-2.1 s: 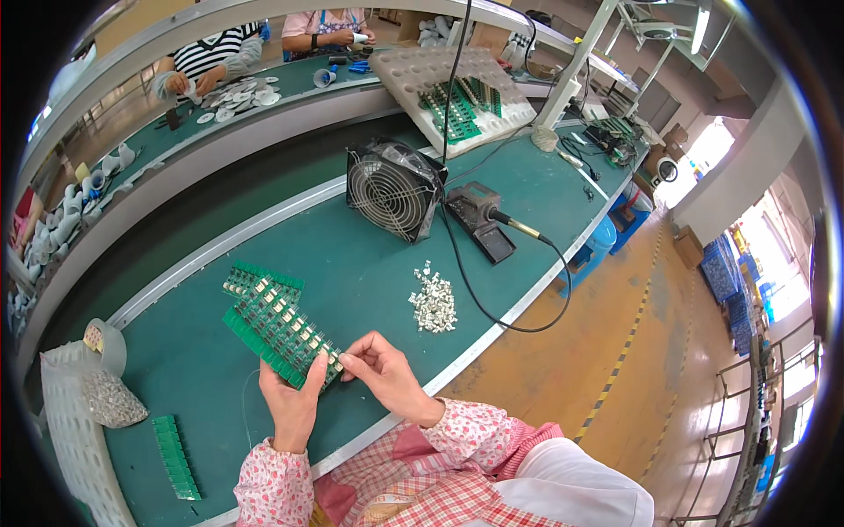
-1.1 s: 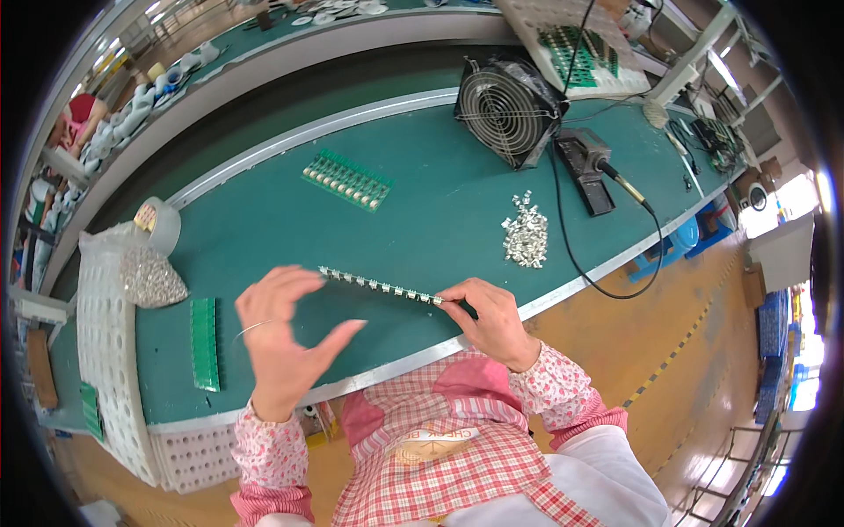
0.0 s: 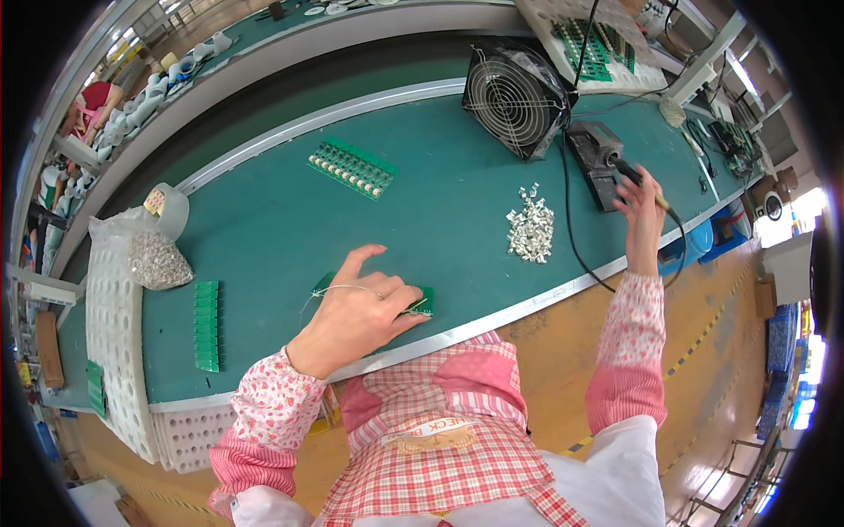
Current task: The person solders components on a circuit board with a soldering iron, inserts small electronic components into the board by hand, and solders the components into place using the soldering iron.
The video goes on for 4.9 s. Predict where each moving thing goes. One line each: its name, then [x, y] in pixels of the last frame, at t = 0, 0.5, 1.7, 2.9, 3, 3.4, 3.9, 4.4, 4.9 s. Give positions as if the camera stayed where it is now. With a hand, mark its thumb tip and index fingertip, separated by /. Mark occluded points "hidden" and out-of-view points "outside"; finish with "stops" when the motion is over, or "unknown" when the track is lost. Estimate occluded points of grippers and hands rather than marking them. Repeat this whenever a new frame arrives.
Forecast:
soldering iron: [633, 175] [534, 335] [536, 356] [516, 342] [516, 343] [485, 312] [461, 300] [499, 307] [524, 348]
thin solder wire: [347, 286] [350, 306] [357, 308] [356, 312] [356, 310] [362, 296] [354, 272] [351, 281] [349, 294]
left hand: [420, 318]/[414, 301] [414, 333]/[417, 312] [415, 330]/[408, 313] [409, 335]/[407, 317] [409, 333]/[407, 315] [417, 326]/[411, 308] [424, 313]/[409, 289] [413, 310]/[402, 297] [410, 316]/[401, 304]
right hand: [652, 174]/[632, 165] [517, 345]/[527, 320] [533, 363]/[537, 347] [506, 338]/[506, 334] [508, 342]/[508, 336] [458, 333]/[466, 308] [443, 308]/[442, 293] [473, 306]/[480, 290] [523, 351]/[531, 336]

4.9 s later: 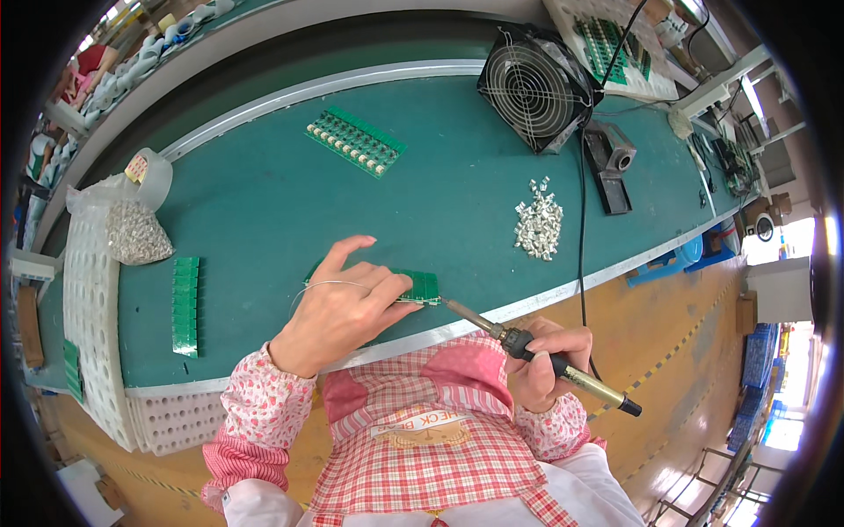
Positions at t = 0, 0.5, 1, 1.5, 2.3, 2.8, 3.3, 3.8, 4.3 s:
green circuit board panel: [374, 281] [373, 280] [373, 286] [372, 288] [377, 262] [375, 266] [377, 272] [380, 274] [385, 279]
soldering iron: [538, 353] [534, 357] [521, 338] [520, 331] [470, 278] [471, 278] [471, 281] [473, 279] [499, 282]
thin solder wire: [344, 281] [343, 283] [339, 307] [341, 317] [316, 239] [261, 243] [254, 250] [256, 254] [280, 258]
left hand: [408, 307]/[400, 294] [411, 308]/[401, 294] [401, 316]/[404, 297] [402, 320]/[406, 300] [401, 277]/[393, 245] [293, 245]/[303, 246] [322, 283]/[314, 256] [325, 279]/[317, 263] [345, 292]/[336, 273]
right hand: [529, 353]/[538, 338] [534, 361]/[538, 344] [503, 328]/[507, 325] [507, 318]/[507, 316] [446, 281]/[452, 265] [447, 285]/[451, 271] [449, 291]/[450, 275] [453, 288]/[454, 272] [475, 290]/[480, 269]

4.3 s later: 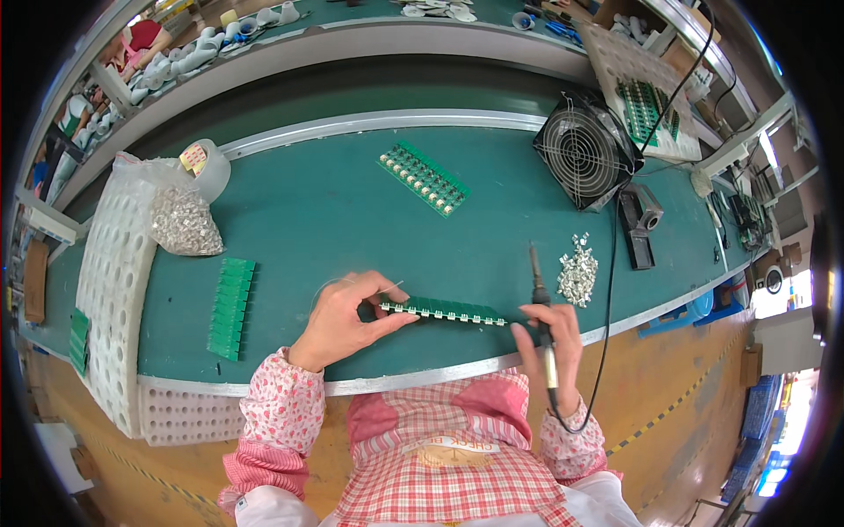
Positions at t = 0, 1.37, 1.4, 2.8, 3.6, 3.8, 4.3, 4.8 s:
green circuit board panel: [443, 311] [436, 315] [436, 316] [444, 303] [459, 305] [467, 321] [469, 346] [471, 341]
soldering iron: [543, 323] [513, 340] [513, 341] [538, 307] [545, 310] [551, 325] [547, 361] [539, 356]
thin solder wire: [343, 278] [342, 298] [342, 298] [338, 284] [350, 290] [371, 310] [377, 358] [355, 332]
left hand: [403, 319]/[397, 300] [405, 335]/[398, 314] [405, 335]/[398, 314] [407, 309]/[398, 299] [421, 318]/[412, 304] [439, 342]/[427, 325] [446, 388]/[435, 365] [419, 347]/[423, 324]
right hand: [520, 328]/[529, 310] [502, 329]/[504, 328] [502, 328]/[504, 327] [513, 307]/[525, 286] [524, 309]/[535, 289] [523, 332]/[542, 308] [521, 362]/[536, 345] [517, 355]/[531, 338]

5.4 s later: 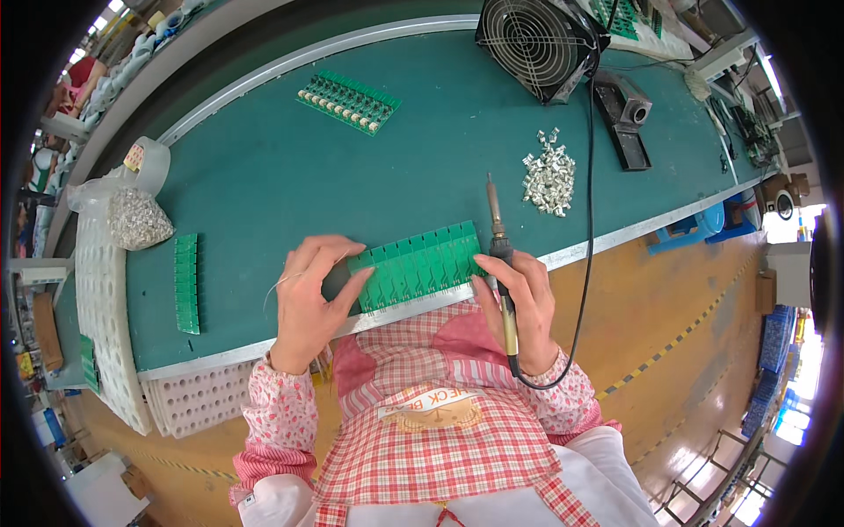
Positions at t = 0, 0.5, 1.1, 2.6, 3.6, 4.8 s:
soldering iron: [504, 278] [505, 322] [554, 299] [568, 315] [581, 312] [552, 320]
thin solder wire: [290, 277] [388, 330] [373, 324] [401, 310] [398, 308] [380, 311]
left hand: [363, 276]/[360, 253] [454, 344]/[438, 344] [440, 317]/[428, 318] [455, 302]/[450, 309] [452, 304]/[447, 310] [438, 315]/[432, 317]
right hand: [482, 282]/[485, 258] [472, 341]/[481, 326] [519, 306]/[530, 292] [560, 312]/[565, 300] [575, 309]/[579, 299] [541, 318]/[543, 306]

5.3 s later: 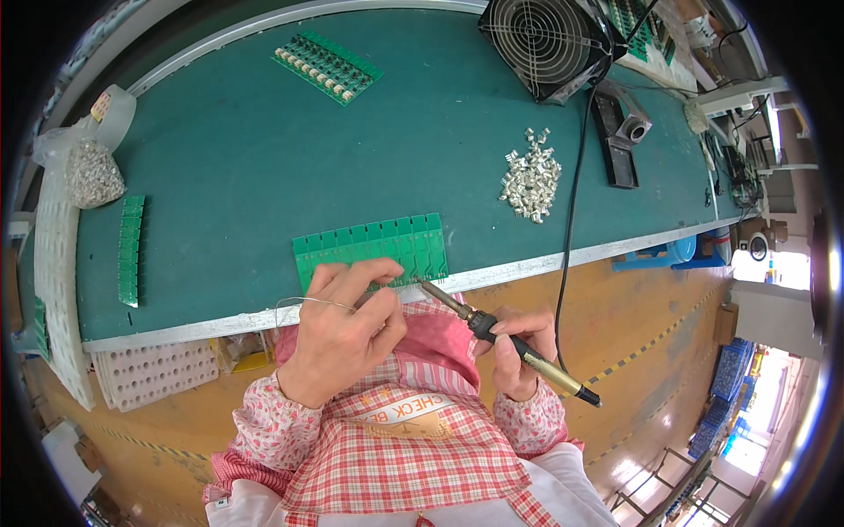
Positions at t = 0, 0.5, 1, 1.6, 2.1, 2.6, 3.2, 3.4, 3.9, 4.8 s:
soldering iron: [508, 340] [501, 340] [498, 341] [506, 339] [488, 341] [484, 346] [479, 344] [476, 343] [472, 347] [464, 343]
thin solder wire: [330, 302] [317, 296] [322, 302] [310, 303] [314, 299] [295, 302] [298, 304] [301, 302] [303, 300] [292, 307]
left hand: [389, 307]/[382, 314] [375, 310]/[373, 312] [384, 312]/[381, 316] [369, 312]/[361, 321] [375, 312]/[366, 316] [354, 305]/[345, 314] [357, 312]/[347, 318] [359, 312]/[350, 315] [361, 310]/[353, 311] [349, 309]/[341, 312]
right hand: [495, 338]/[502, 323] [489, 338]/[496, 326] [486, 336]/[492, 324] [495, 336]/[504, 324] [474, 338]/[481, 325] [467, 342]/[478, 328] [465, 341]/[471, 328] [460, 341]/[468, 329] [457, 345]/[467, 331] [445, 343]/[453, 329]

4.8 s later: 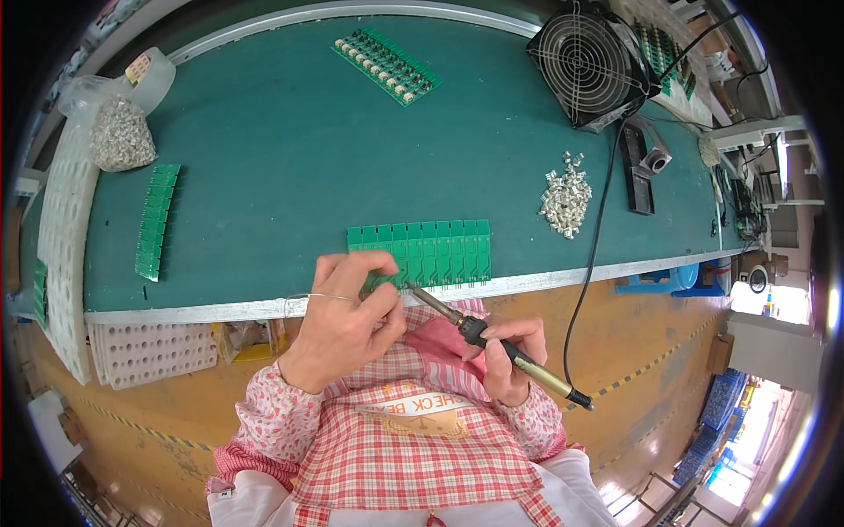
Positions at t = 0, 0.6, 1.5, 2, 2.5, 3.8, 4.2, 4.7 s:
soldering iron: [498, 344] [497, 348] [488, 347] [488, 348] [444, 340] [480, 342] [479, 346] [469, 343]
thin solder wire: [332, 296] [330, 307] [319, 305] [320, 306] [338, 361] [293, 306] [294, 308] [278, 299]
left hand: [390, 304]/[384, 306] [385, 306]/[378, 305] [377, 312]/[370, 308] [379, 312]/[369, 308] [395, 365]/[385, 363] [352, 310]/[334, 328] [352, 310]/[335, 325] [340, 309]/[324, 324]
right hand: [481, 343]/[490, 330] [480, 345]/[491, 333] [472, 346]/[480, 332] [480, 343]/[483, 330] [420, 359]/[411, 344] [469, 343]/[471, 327] [467, 345]/[472, 332] [454, 344]/[459, 327]

